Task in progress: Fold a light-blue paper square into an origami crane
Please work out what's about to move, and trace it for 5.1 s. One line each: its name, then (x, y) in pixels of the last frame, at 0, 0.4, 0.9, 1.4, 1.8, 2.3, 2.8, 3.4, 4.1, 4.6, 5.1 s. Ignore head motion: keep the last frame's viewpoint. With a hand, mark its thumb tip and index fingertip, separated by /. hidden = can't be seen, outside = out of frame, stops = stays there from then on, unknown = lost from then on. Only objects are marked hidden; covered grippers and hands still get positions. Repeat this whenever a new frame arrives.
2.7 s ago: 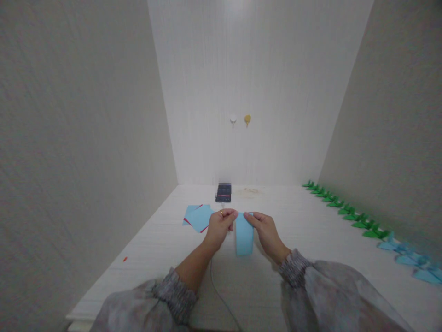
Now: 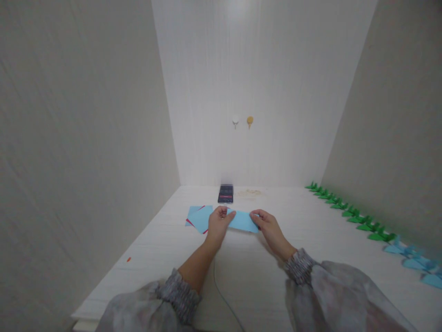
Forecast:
light-blue origami paper: (242, 220) (242, 228) (243, 219) (240, 225) (240, 224) (239, 224) (241, 231) (241, 234) (241, 236) (241, 236) (247, 229)
left hand: (235, 212)/(230, 211) (240, 221)/(239, 222) (239, 214)/(239, 213) (238, 212)/(237, 206) (237, 211)/(237, 207) (236, 210)/(237, 207) (241, 215)/(243, 215) (244, 217)/(244, 217) (242, 216)/(243, 220) (238, 213)/(240, 220) (244, 220)/(242, 223)
right hand: (251, 215)/(249, 218) (249, 215)/(246, 215) (251, 214)/(250, 227) (247, 219)/(250, 233) (246, 219)/(249, 234) (246, 220)/(248, 234) (251, 215)/(249, 221) (250, 216)/(250, 226) (249, 217)/(252, 228) (249, 217)/(250, 228) (254, 212)/(256, 224)

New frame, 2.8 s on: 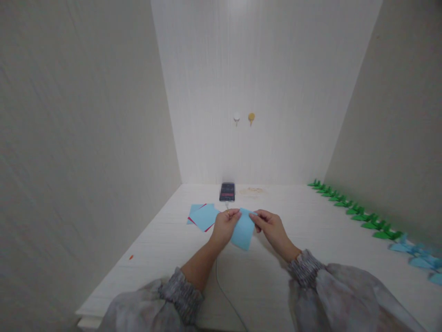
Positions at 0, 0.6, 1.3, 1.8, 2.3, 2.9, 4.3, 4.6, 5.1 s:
light-blue origami paper: (243, 231) (243, 233) (243, 235) (243, 236) (249, 228) (247, 218) (246, 225) (247, 225) (250, 221)
left hand: (243, 214)/(245, 214) (246, 216)/(246, 216) (243, 215)/(245, 220) (240, 212)/(241, 219) (246, 220)/(244, 223) (241, 215)/(241, 217) (239, 214)/(240, 213) (240, 214)/(239, 217) (245, 217)/(244, 223)
right hand: (253, 215)/(251, 221) (252, 216)/(252, 225) (251, 216)/(254, 228) (251, 217)/(253, 228) (256, 212)/(258, 223) (251, 215)/(249, 210) (251, 219)/(244, 215) (251, 220)/(244, 215) (254, 218)/(248, 217)

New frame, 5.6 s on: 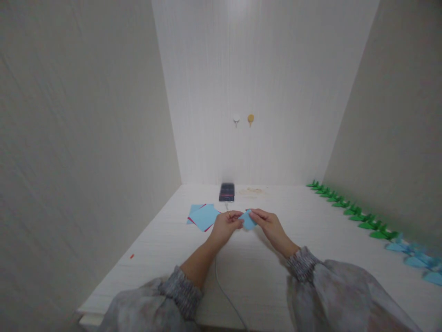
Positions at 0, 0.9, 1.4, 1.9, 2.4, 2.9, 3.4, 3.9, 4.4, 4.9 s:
light-blue origami paper: (247, 220) (247, 217) (247, 217) (249, 218) (249, 218) (251, 220) (250, 229) (249, 231) (245, 227) (244, 230)
left hand: (246, 221)/(245, 216) (243, 216)/(237, 209) (242, 215)/(235, 210) (243, 215)/(236, 211) (244, 215)/(236, 212) (246, 217)/(240, 213) (249, 221)/(247, 223) (247, 221)/(244, 223) (245, 217)/(240, 220) (245, 217)/(241, 220)
right hand: (252, 214)/(245, 210) (254, 213)/(249, 213) (254, 214)/(249, 212) (254, 213)/(249, 213) (255, 212)/(250, 212) (257, 212)/(252, 213) (251, 217)/(248, 221) (250, 218)/(248, 224) (250, 217)/(249, 223) (248, 220)/(246, 226)

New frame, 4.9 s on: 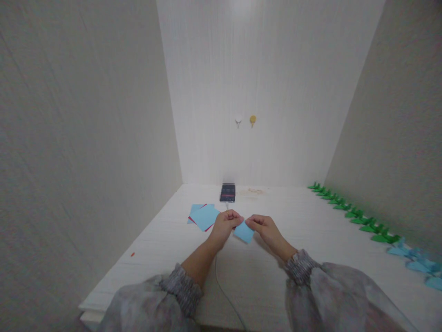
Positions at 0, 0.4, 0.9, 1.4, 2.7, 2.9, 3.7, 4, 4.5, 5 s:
light-blue origami paper: (244, 231) (234, 223) (240, 229) (243, 236) (246, 229) (243, 231) (243, 225) (242, 226) (240, 230) (237, 228)
left hand: (244, 219)/(241, 221) (233, 211)/(229, 216) (240, 215)/(236, 219) (245, 222)/(242, 225) (241, 218)/(244, 216) (239, 218)/(242, 219) (241, 216)/(240, 224) (239, 218)/(237, 225) (238, 219)/(236, 225) unknown
right hand: (247, 222)/(246, 228) (253, 216)/(251, 220) (249, 219)/(248, 225) (247, 224)/(247, 231) (249, 221)/(249, 225) (247, 221)/(245, 225) (250, 218)/(245, 220) (250, 219)/(245, 222) (250, 225)/(242, 222) (249, 224)/(244, 226)

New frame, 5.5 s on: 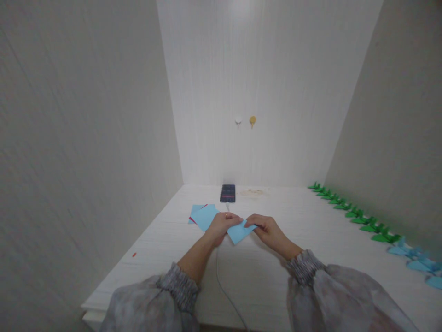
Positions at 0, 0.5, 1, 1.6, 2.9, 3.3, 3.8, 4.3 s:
left hand: (242, 219)/(241, 222) (244, 223)/(243, 223) (244, 223)/(245, 224) (246, 224)/(245, 225) (246, 227)/(245, 227) (242, 226)/(241, 227) stops
right hand: (251, 226)/(243, 228) (250, 221)/(245, 227) (249, 224)/(246, 227) (249, 225)/(246, 227) (249, 226)/(247, 230) (250, 223)/(251, 231) (253, 219)/(250, 223) (253, 223)/(248, 220)

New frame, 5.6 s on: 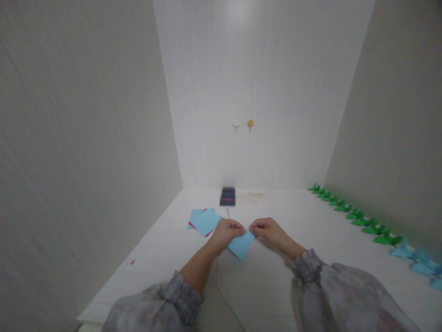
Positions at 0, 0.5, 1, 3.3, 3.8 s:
light-blue origami paper: (241, 244) (238, 239) (246, 239) (247, 235) (245, 232)
right hand: (252, 230)/(250, 234) (253, 221)/(250, 226) (253, 226)/(252, 228) (251, 228)/(245, 225) (252, 227)/(246, 227)

